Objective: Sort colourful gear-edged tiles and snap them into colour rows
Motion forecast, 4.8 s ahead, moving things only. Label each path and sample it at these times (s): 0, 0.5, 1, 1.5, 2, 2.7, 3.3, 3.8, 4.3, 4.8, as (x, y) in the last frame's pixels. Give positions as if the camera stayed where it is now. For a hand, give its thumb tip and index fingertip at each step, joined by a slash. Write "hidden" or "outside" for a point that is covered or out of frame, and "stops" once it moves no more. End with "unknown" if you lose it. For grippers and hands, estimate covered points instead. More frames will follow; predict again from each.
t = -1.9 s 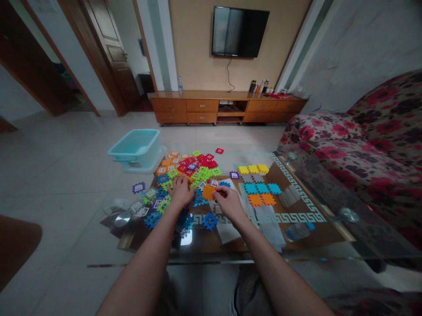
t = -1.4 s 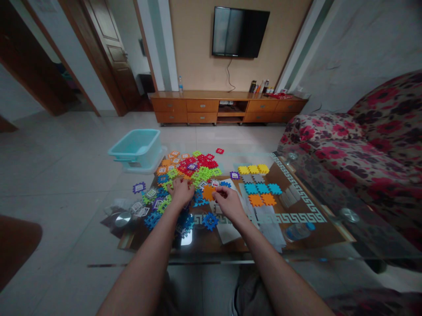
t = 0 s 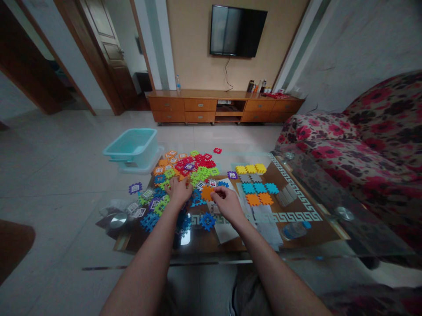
orange gear-edged tile: (208, 193) (208, 194) (207, 193) (207, 194) (210, 190) (204, 192) (206, 196) (204, 200) (203, 202) (202, 203)
orange gear-edged tile: (181, 177) (181, 177) (180, 177) (180, 174) (184, 174) (193, 192) (202, 198) (201, 200) (201, 202) (200, 204)
left hand: (190, 184)/(187, 180) (192, 183)/(189, 178) (190, 185)/(189, 181) (188, 182)/(189, 183) (185, 178)/(177, 167) (196, 194)/(191, 189) (203, 208)/(202, 203) (203, 210)/(205, 192) (203, 211)/(204, 194) (199, 210)/(202, 193)
right hand: (212, 193)/(211, 193) (212, 193)/(211, 193) (212, 193)/(211, 194) (212, 193)/(211, 193) (215, 190)/(214, 190) (206, 195)/(208, 190) (205, 197)/(204, 190) (205, 197)/(203, 189) (204, 201)/(205, 190) (203, 200)/(201, 193)

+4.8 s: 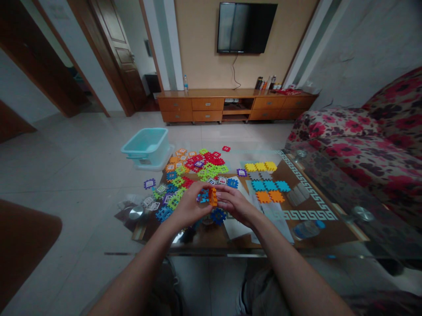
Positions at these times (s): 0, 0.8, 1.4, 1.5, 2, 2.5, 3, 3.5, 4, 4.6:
right hand: (216, 194)/(213, 188) (215, 199)/(214, 187) (214, 200)/(214, 188) (214, 200)/(214, 188) (214, 199)/(214, 188) (214, 200)/(214, 189) (213, 200)/(213, 189) (213, 200)/(213, 190) (213, 197)/(212, 191) (211, 202)/(210, 203)

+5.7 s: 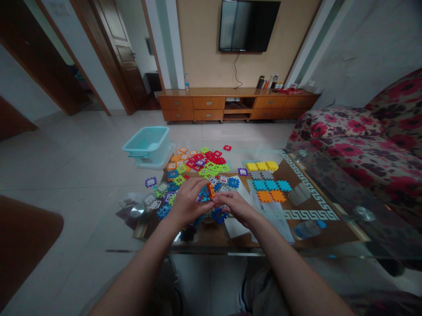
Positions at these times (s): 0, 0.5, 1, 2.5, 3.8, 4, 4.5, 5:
left hand: (212, 200)/(211, 183) (207, 189)/(210, 183) (209, 187)/(208, 190) (209, 190)/(207, 197) (209, 191)/(206, 198) (209, 191)/(206, 197) (208, 192)/(206, 197) (208, 189)/(208, 194)
right hand: (213, 198)/(212, 202) (218, 196)/(219, 191) stops

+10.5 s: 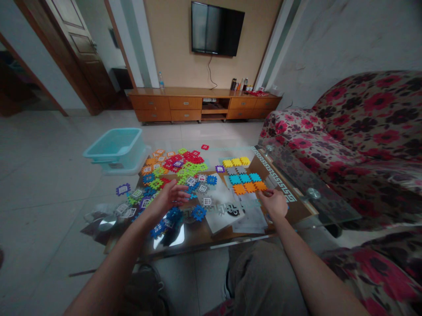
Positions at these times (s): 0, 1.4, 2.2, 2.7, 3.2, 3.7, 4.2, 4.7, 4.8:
orange gear-edged tile: (146, 170) (146, 170) (146, 170) (146, 170) (146, 170) (146, 170) (146, 170) (172, 161) (177, 165)
left hand: (176, 180)/(188, 190) (173, 193)/(173, 189) (165, 177)/(159, 169) (165, 176)/(161, 172) (169, 176)/(165, 171) (170, 172)/(161, 168) (166, 171)/(159, 162) (169, 165)/(171, 155) (174, 165)/(176, 159)

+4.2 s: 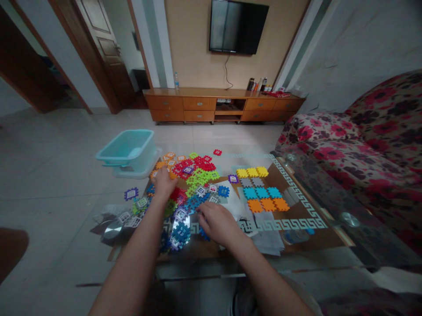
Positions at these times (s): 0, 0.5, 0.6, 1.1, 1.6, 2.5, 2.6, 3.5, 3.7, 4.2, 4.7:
orange gear-edged tile: (155, 175) (181, 168) (187, 173) (205, 189) (212, 190) stops
orange gear-edged tile: (161, 164) (161, 164) (161, 164) (161, 164) (161, 164) (161, 169) (161, 169) (159, 169) (159, 169) (160, 166) (174, 160)
left hand: (175, 178)/(168, 167) (178, 174)/(181, 162) (183, 175)/(186, 168) (205, 185)/(202, 186) (171, 173)/(166, 169) (173, 174)/(166, 167) (173, 174)/(166, 167) (172, 174)/(166, 171) (172, 174)/(167, 172) (169, 171)/(169, 170) (174, 164)/(174, 157)
right hand: (201, 216)/(198, 215) (207, 202)/(202, 197) (208, 198)/(204, 194) (207, 193)/(208, 191) (215, 192)/(215, 192) stops

